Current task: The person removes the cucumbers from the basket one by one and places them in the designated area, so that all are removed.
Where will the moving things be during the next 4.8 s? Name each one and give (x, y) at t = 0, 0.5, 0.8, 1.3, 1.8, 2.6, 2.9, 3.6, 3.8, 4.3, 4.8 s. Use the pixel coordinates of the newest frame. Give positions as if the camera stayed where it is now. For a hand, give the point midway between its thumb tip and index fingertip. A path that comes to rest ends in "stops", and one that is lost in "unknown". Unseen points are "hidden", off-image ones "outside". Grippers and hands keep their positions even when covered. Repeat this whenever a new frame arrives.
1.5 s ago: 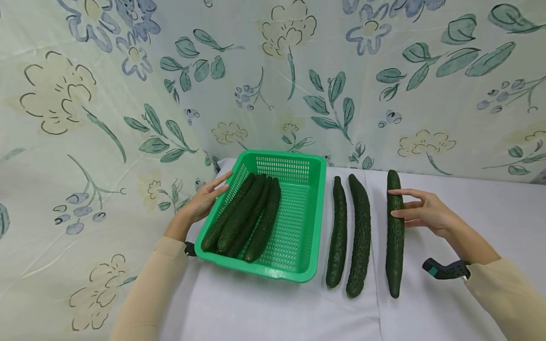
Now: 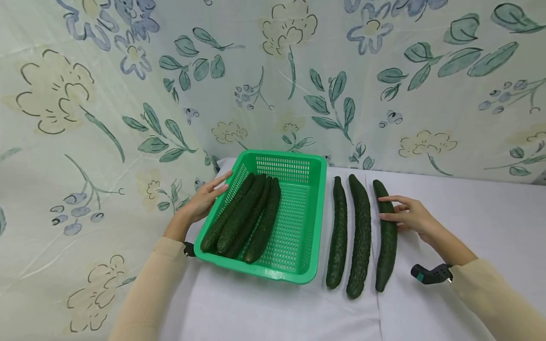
right hand: (386, 208) (386, 205) (390, 199) (374, 176) (333, 162) (289, 173) (280, 179) (272, 196) (271, 196) (269, 202) (268, 204)

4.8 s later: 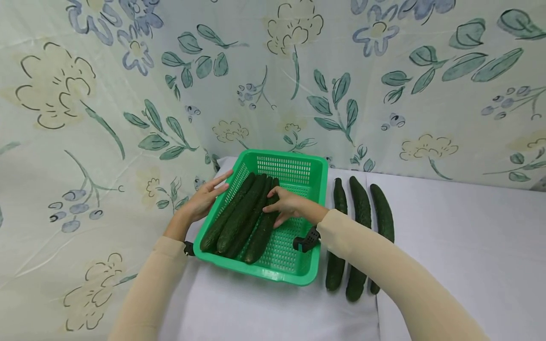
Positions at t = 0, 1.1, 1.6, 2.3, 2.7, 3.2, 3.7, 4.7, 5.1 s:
dark green cucumber: (266, 222) (267, 222) (266, 221) (276, 213) (288, 211) (302, 214) (325, 217) (354, 226) (366, 227)
right hand: (269, 204) (273, 199) (272, 195) (282, 183) (295, 178) (311, 178) (330, 180) (359, 191) (371, 193)

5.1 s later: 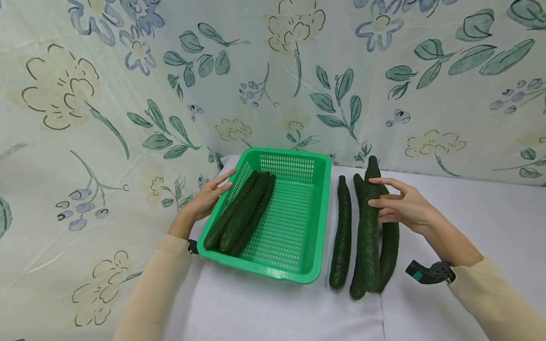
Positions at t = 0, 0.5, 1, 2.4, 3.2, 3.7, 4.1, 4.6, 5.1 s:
dark green cucumber: (370, 225) (380, 225) (392, 234) (419, 240) (422, 241) (420, 242) (414, 241) (412, 234) (412, 234)
right hand: (375, 191) (393, 195) (405, 200) (419, 210) (414, 212) (411, 211) (407, 210) (413, 206) (415, 193)

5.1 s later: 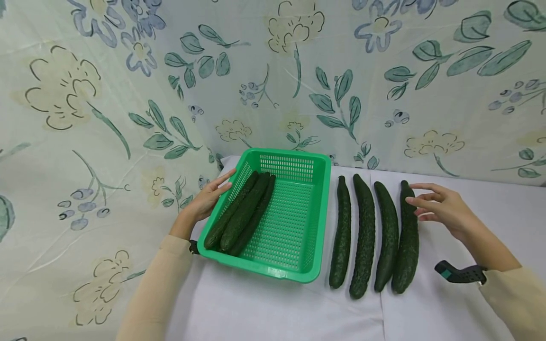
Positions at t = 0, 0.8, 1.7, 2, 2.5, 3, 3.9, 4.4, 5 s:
right hand: (414, 193) (371, 173) (316, 164) (301, 165) (279, 171) (268, 178) (254, 186) stops

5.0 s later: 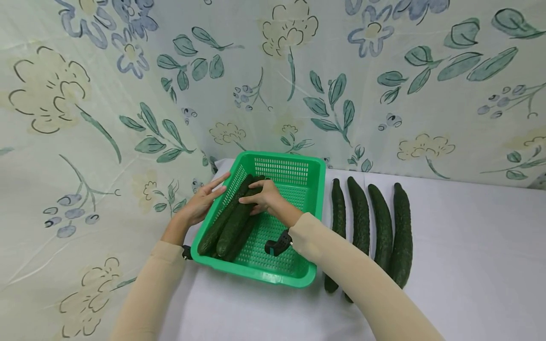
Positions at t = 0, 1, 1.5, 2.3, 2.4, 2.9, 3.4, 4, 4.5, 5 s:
dark green cucumber: (238, 217) (240, 214) (240, 213) (251, 208) (254, 208) (270, 209) (290, 212) (320, 224) (343, 229) (372, 230)
right hand: (247, 193) (249, 188) (248, 186) (260, 177) (262, 176) (280, 174) (299, 177) (328, 186) (350, 190) (375, 193)

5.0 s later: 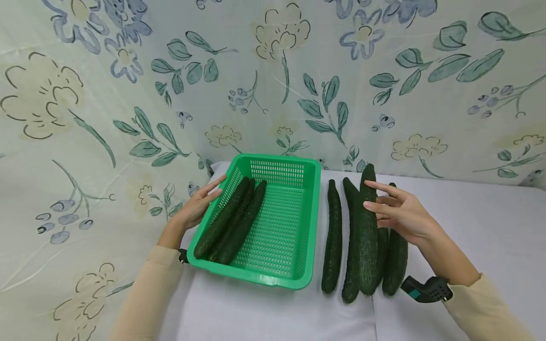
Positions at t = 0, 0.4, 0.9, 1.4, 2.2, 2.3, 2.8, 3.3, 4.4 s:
dark green cucumber: (368, 230) (384, 233) (404, 234) (421, 239) (429, 242) (429, 242) (424, 241) (422, 242) (418, 241)
right hand: (370, 193) (387, 198) (409, 201) (426, 206) (431, 212) (431, 212) (424, 212) (420, 213) (420, 216)

